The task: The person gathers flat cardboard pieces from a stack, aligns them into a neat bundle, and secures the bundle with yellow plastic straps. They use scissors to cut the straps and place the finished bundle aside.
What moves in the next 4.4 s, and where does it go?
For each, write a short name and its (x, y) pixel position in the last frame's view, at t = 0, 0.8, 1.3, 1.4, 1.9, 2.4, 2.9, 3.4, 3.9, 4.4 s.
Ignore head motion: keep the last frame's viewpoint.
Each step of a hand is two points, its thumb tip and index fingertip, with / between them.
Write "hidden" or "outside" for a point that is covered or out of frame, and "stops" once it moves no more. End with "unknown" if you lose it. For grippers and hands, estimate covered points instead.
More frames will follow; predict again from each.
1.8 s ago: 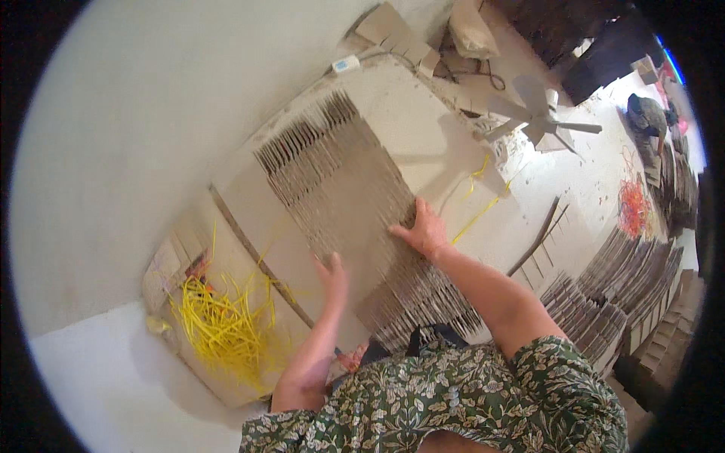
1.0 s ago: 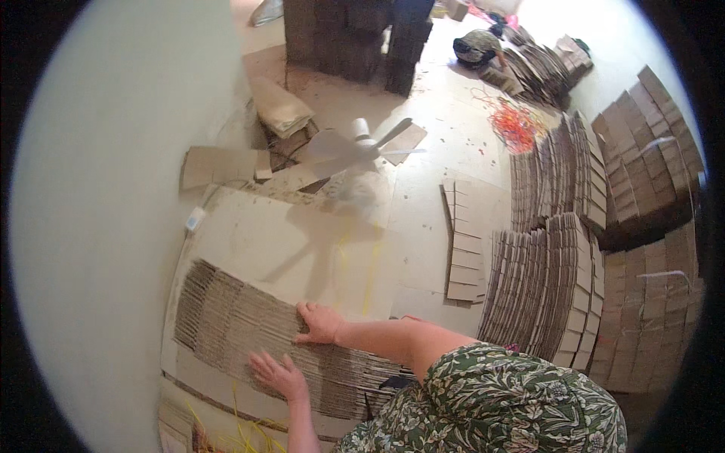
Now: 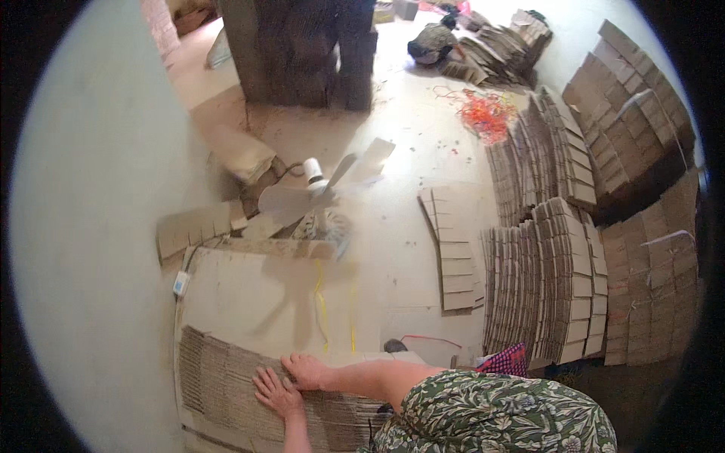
bundle of flat cardboard dividers: (270, 391) (280, 395) (271, 390) (269, 392) (268, 390) (273, 387) (281, 383) (283, 375) (278, 375) (280, 382)
yellow plastic strap: (319, 294) (319, 294) (324, 297) (313, 298) (263, 316) (263, 297) stops
left hand: (285, 375)/(268, 366) (297, 369)/(283, 357) (300, 372)/(286, 363) (301, 374)/(286, 365) (302, 374)/(288, 364) (284, 371)/(273, 357) (270, 412)/(271, 416) (271, 404)/(270, 409) (270, 404)/(270, 407) (270, 410)/(273, 413)
right hand: (292, 380)/(288, 360) (302, 369)/(298, 351) (327, 326)/(330, 326) (317, 323)/(320, 325) (286, 333)/(289, 326) (305, 380)/(298, 354) (305, 369)/(297, 345) (300, 369)/(295, 339) (299, 369)/(294, 343) (301, 378)/(293, 350)

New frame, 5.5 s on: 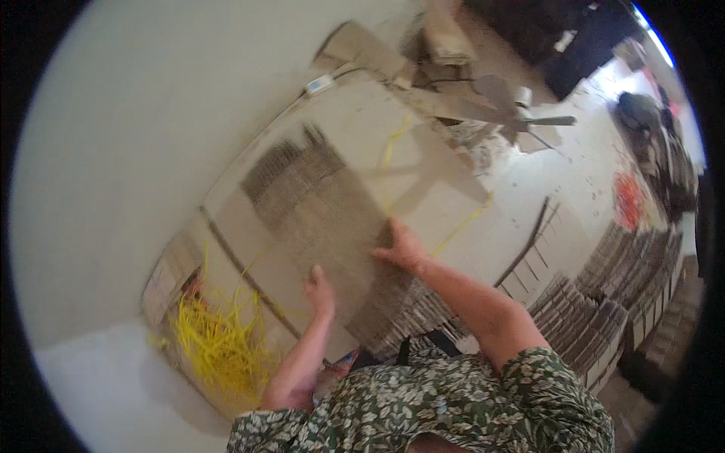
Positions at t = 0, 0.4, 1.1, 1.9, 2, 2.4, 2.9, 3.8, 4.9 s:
bundle of flat cardboard dividers: (346, 243) (346, 244) (338, 244) (332, 243) (333, 243) (330, 243) stops
left hand: (316, 268)/(312, 269) (320, 267)/(316, 271) (344, 223)/(321, 202) (263, 216)/(242, 204) (266, 216)/(248, 203) (261, 218)/(247, 208) (266, 214)/(253, 200) (271, 208)/(264, 184) (249, 226)/(230, 218)

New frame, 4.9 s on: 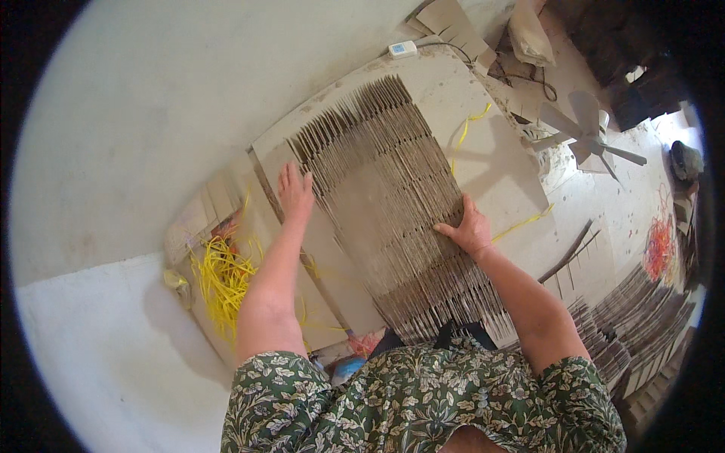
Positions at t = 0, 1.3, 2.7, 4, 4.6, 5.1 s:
bundle of flat cardboard dividers: (392, 213) (413, 205) (405, 214) (405, 212) (398, 215) (398, 213)
left hand: (309, 174)/(289, 161) (373, 215)/(356, 217) (384, 229)/(361, 204) (416, 213)/(406, 183) (336, 191)/(319, 174) (319, 164)/(308, 151)
right hand: (438, 228)/(465, 195) (440, 218)/(465, 189) (430, 230)/(451, 201) (426, 225)/(452, 194) (432, 229)/(462, 193) (435, 228)/(465, 193)

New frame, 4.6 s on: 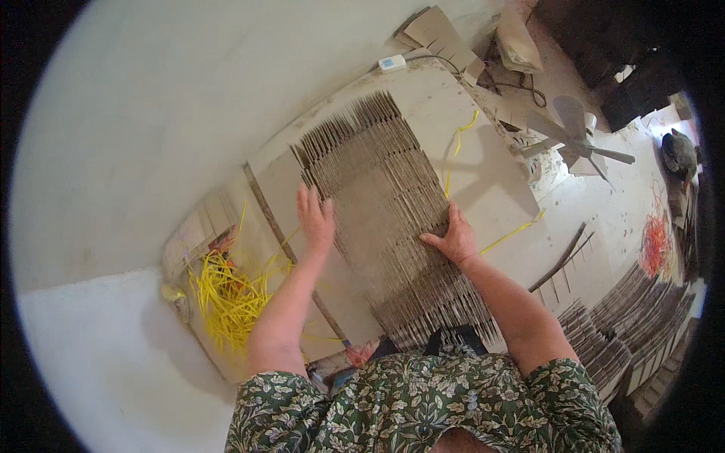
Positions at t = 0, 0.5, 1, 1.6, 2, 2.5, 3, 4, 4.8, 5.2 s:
left hand: (331, 202)/(315, 187) (315, 176)/(304, 164) (317, 181)/(305, 163) (326, 177)/(316, 161) (326, 178)/(319, 157) (333, 172)/(327, 149) (340, 165)/(331, 144) (354, 155)/(345, 131) (369, 143)/(357, 122) (373, 141)/(364, 121)

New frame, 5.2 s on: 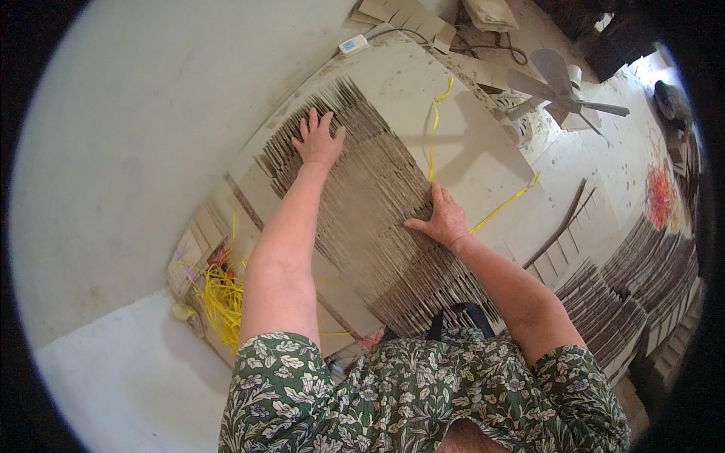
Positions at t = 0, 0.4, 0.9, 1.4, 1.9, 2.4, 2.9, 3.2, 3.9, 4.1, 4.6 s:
yellow plastic strap: (435, 120) (435, 120) (435, 120) (435, 120) (435, 120) (435, 120) (435, 120) (435, 120) (435, 120) (435, 120) (434, 182)
flat slotted cardboard divider: hidden hidden hidden (420, 174) (429, 171) (462, 160) (477, 161) stops
left hand: (340, 132)/(328, 114) (346, 127)/(336, 107) (351, 123)/(337, 105) (366, 121)/(346, 101) (359, 127)/(339, 105) (357, 128)/(340, 104) (335, 143)/(311, 126) (321, 255)/(330, 251) (324, 246)/(323, 242) (327, 237)/(308, 227) (407, 197)/(406, 185)
right hand: (410, 223)/(437, 180) (410, 224)/(436, 181) (409, 224)/(435, 182) (409, 224)/(435, 183) (432, 198)/(450, 171) (479, 193)/(476, 167) (427, 208)/(437, 182) (432, 202)/(435, 186) (406, 204)/(409, 195) (407, 204)/(414, 193) (434, 191)/(437, 194)

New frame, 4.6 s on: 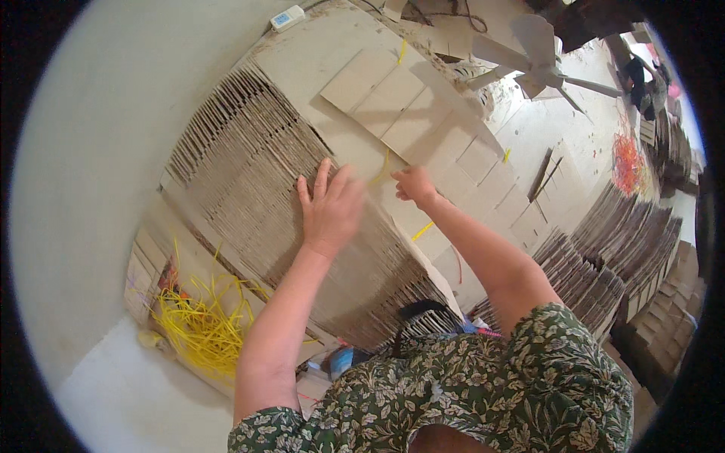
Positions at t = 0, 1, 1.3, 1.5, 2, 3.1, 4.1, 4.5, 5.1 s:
bundle of flat cardboard dividers: (304, 221) (295, 215) (295, 223) (300, 219) (310, 219) (308, 205) (299, 215) (282, 231) (282, 231)
yellow plastic strap: (384, 170) (344, 136) (286, 144) (262, 220) (256, 224) (250, 275) (255, 270) (213, 272) (233, 277)
left hand: (355, 199)/(352, 185) (354, 203)/(353, 189) (353, 202)/(351, 184) (358, 199)/(352, 174) (361, 196)/(355, 175) (283, 260)/(275, 249) (286, 270)/(291, 268) (275, 249)/(289, 251) (274, 250)/(281, 248)
right hand: (384, 180)/(389, 181) (353, 156)/(351, 159) (341, 158)/(339, 164) (322, 188)/(318, 190) (292, 212)/(293, 209) (286, 261)/(274, 264) (282, 259)/(272, 260) (250, 240)/(244, 239) (268, 256)/(259, 259)

